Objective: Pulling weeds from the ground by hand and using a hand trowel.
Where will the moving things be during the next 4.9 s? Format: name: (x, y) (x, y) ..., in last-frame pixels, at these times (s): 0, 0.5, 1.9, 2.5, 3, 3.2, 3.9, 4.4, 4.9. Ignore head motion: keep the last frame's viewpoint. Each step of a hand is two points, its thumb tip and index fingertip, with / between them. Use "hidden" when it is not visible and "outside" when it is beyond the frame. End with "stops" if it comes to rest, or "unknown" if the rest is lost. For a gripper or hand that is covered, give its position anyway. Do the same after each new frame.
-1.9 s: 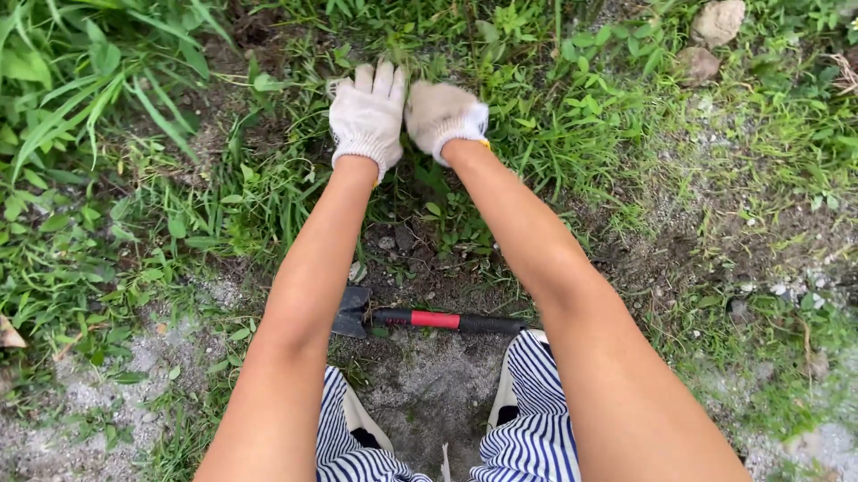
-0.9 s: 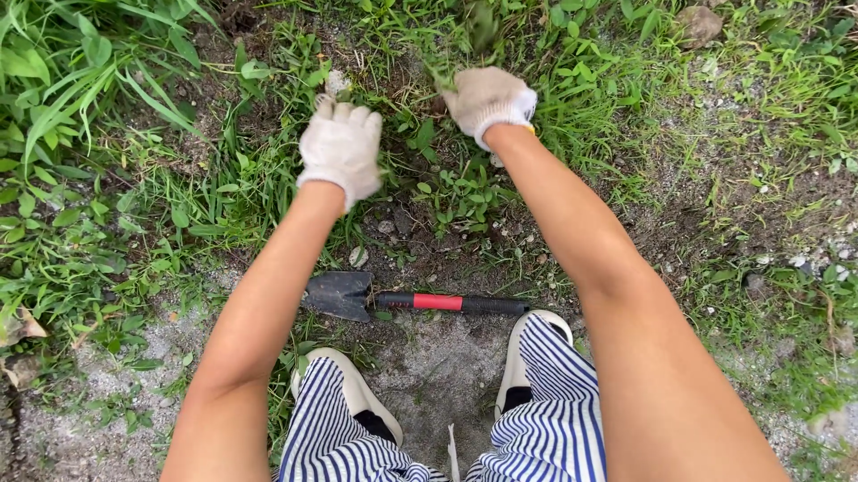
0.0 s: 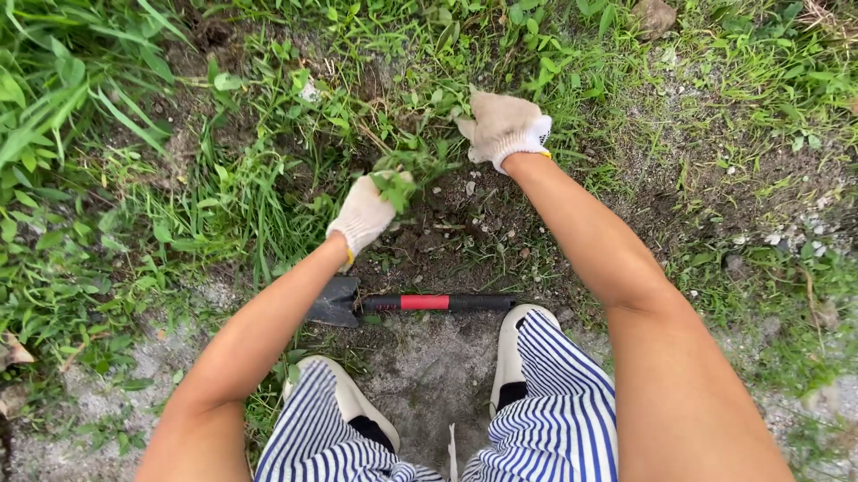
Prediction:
hand trowel with red and black handle: (404, 303) (404, 303) (406, 303) (429, 194) (397, 128) (422, 138) (392, 125) (324, 139) (297, 167)
handful of small leafy weeds: (398, 183) (416, 152) (235, 170) hidden hidden hidden hidden hidden hidden
grass clump with soil on its roots: hidden hidden hidden hidden hidden hidden (235, 213) (223, 198) (215, 210)
left hand: (400, 187)/(412, 189) (440, 166)/(396, 83) (248, 157)/(187, 121) (239, 226)/(235, 219) (332, 217)/(296, 234) (306, 228)/(290, 204) (228, 214)/(149, 176) (196, 201)/(194, 188) (195, 219)/(194, 210)
right hand: (449, 120)/(478, 108) (458, 126)/(485, 132) (426, 315)/(423, 285) (421, 220)/(435, 208) (386, 150)/(380, 136) (421, 156)/(408, 150) (384, 145)/(383, 134) (312, 156)/(302, 144) (295, 179)/(297, 181)

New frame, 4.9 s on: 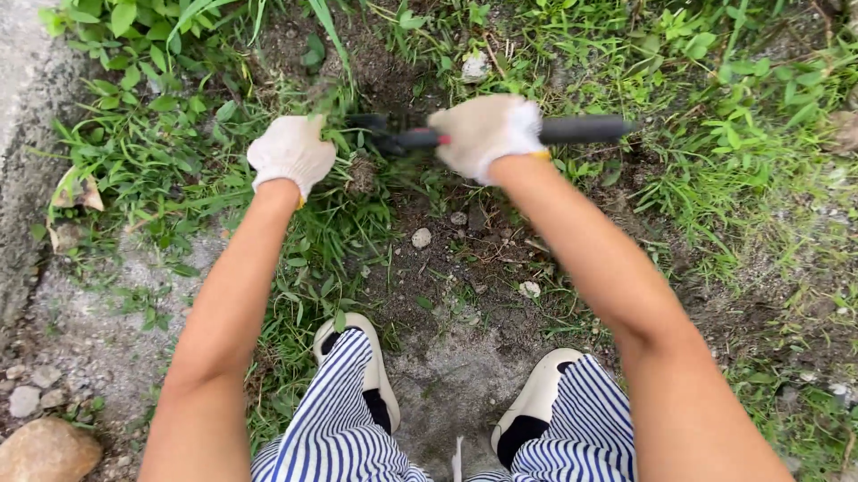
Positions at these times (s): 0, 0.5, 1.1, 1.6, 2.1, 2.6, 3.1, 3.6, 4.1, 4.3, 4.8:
hand trowel with red and black handle: (453, 137) (480, 145) outside (748, 185) (696, 239) (756, 215) (690, 195) (808, 219) (712, 218) (774, 230) (750, 201)
broad-leaved weed clump: hidden hidden (599, 179) (547, 157) (483, 134) (450, 131) (452, 142) hidden hidden hidden hidden
left hand: (324, 142)/(322, 132) (288, 124)/(311, 108) (605, 179)/(574, 93) (515, 154)/(507, 143) (474, 125)/(463, 128) (435, 113)/(434, 106) (422, 84)/(438, 102) (545, 125)/(590, 90) (560, 122)/(562, 127) (534, 126)/(535, 125) (454, 103)/(428, 84)
right hand: (450, 148)/(445, 149) (466, 163)/(479, 142) (777, 171)/(794, 160) (716, 188)/(738, 214) (661, 245)/(689, 245) (718, 219)/(712, 205) (650, 205)/(658, 171) (785, 239)/(795, 209) (672, 222)/(688, 189) (756, 257)/(756, 224) (720, 216)/(725, 178)

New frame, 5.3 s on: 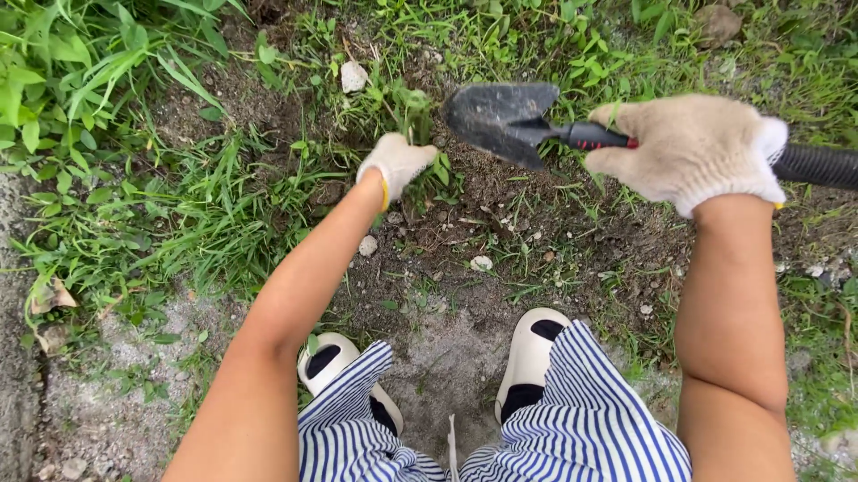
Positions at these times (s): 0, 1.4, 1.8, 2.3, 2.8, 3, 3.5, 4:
hand trowel with red and black handle: (610, 139) (555, 170) (721, 138) (790, 207) (731, 184) (709, 187) (695, 177) (644, 143)
left hand: (432, 155)/(405, 162) (373, 135)/(387, 175) (315, 99)/(280, 95) (570, 134)/(582, 115) (586, 81)/(576, 96) (535, 78)/(536, 114) (431, 30)/(429, 64) (507, 48)/(495, 61)
right hand: (590, 167)/(596, 129) (530, 197)/(529, 186) (703, 176)/(703, 152) (775, 230)/(775, 196) (712, 204)/(706, 178) (685, 201)/(675, 169) (670, 187)/(662, 156) (631, 153)/(622, 135)

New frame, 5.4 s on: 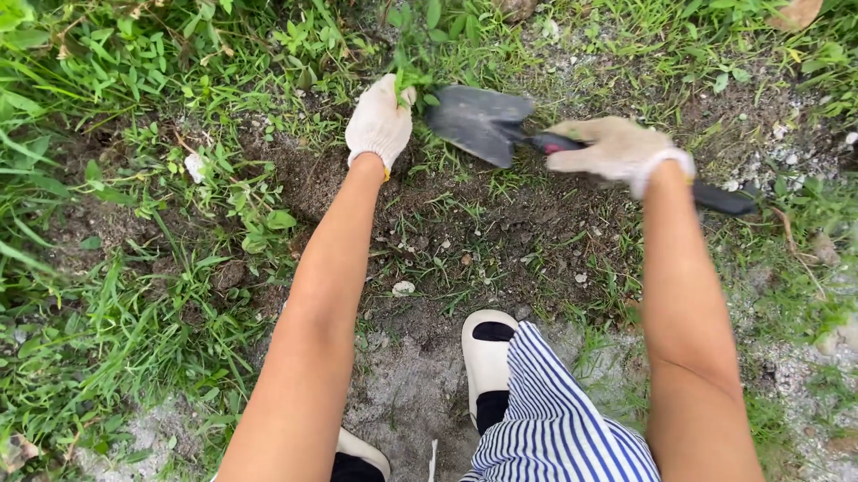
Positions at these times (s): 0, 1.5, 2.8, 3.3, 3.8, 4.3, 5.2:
hand trowel with red and black handle: (566, 149) (576, 130) (672, 151) (649, 150) (621, 158) (582, 158) (576, 175)
tall leafy weed with roots: (413, 60) (297, 148) (233, 166) stops
left hand: (406, 86)/(403, 98) (303, 146)/(325, 150) (476, 146)/(452, 108) (454, 111)/(436, 120) (432, 111)/(429, 122) (408, 152)/(385, 148) (401, 133)/(406, 144)
right hand: (550, 168)/(546, 146) (559, 154)/(552, 133) (649, 171)/(663, 147) (632, 172)/(631, 146) (595, 178)/(594, 154) (547, 173)/(551, 152) (482, 168)/(526, 189)

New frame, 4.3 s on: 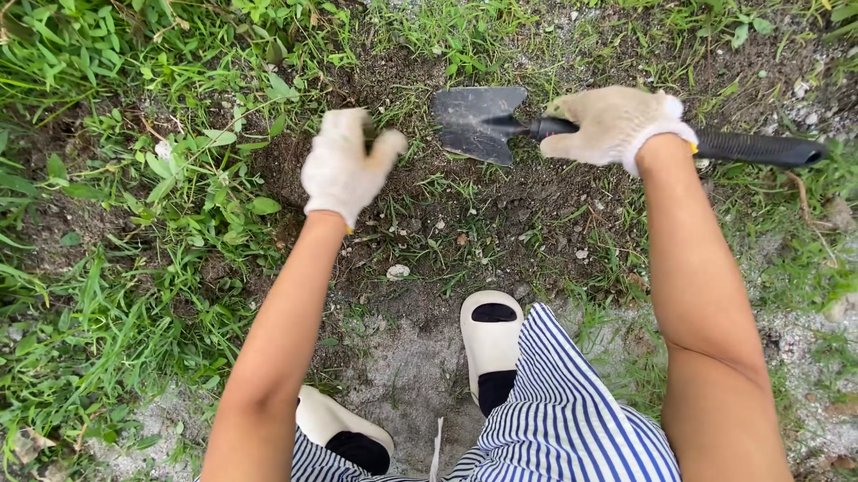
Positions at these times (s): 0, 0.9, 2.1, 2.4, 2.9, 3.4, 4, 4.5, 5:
hand trowel with red and black handle: (583, 134) (576, 153) (724, 116) (658, 117) (639, 108) (621, 105) (606, 97) (742, 57) (641, 90)
small tuft of fine grass: (456, 37) (456, 37) (456, 37) (471, 18) (464, 22) (455, 25) (423, 47) hidden hidden
left hand: (393, 135)/(367, 131) (386, 112)/(393, 123) (456, 72)/(424, 27) (461, 47)/(456, 40) (443, 53)/(446, 49) (435, 43)/(437, 33) (404, 67)/(408, 63) (441, 28)/(428, 4) (420, 27)/(418, 30)
right hand: (544, 153)/(549, 128) (473, 149)/(522, 169) (647, 47)/(628, 87) (558, 87)/(597, 109) (542, 79)/(582, 104) (525, 74)/(560, 92) (504, 68)/(545, 87) (637, 34)/(690, 43) (542, 61)/(591, 94)

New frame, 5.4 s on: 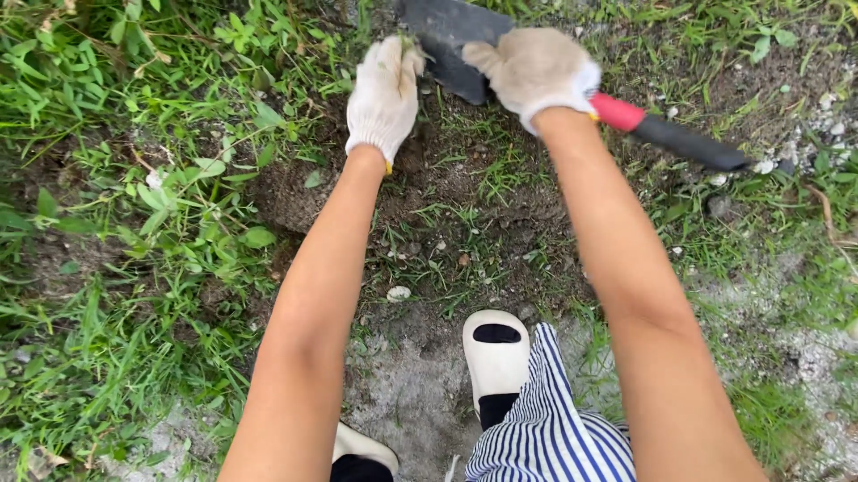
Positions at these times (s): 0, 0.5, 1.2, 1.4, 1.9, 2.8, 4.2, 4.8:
hand trowel with red and black handle: (563, 91) (644, 78) (648, 191) (685, 153) (705, 212) (751, 169) (698, 185) (675, 187)
left hand: (408, 52)/(408, 60) (406, 56)/(370, 13) (427, 141)/(421, 134) (495, 168)/(472, 127) (514, 161)/(515, 156) (485, 128)/(475, 115) (512, 153)/(511, 112) (480, 153)/(459, 132)
right hand: (466, 49)/(509, 72) (517, 58)/(573, 70) (532, 172)/(580, 180) (557, 138)/(597, 146) (588, 194)/(637, 215) (624, 162)/(682, 165) (569, 169)/(614, 178) (549, 187)/(601, 191)

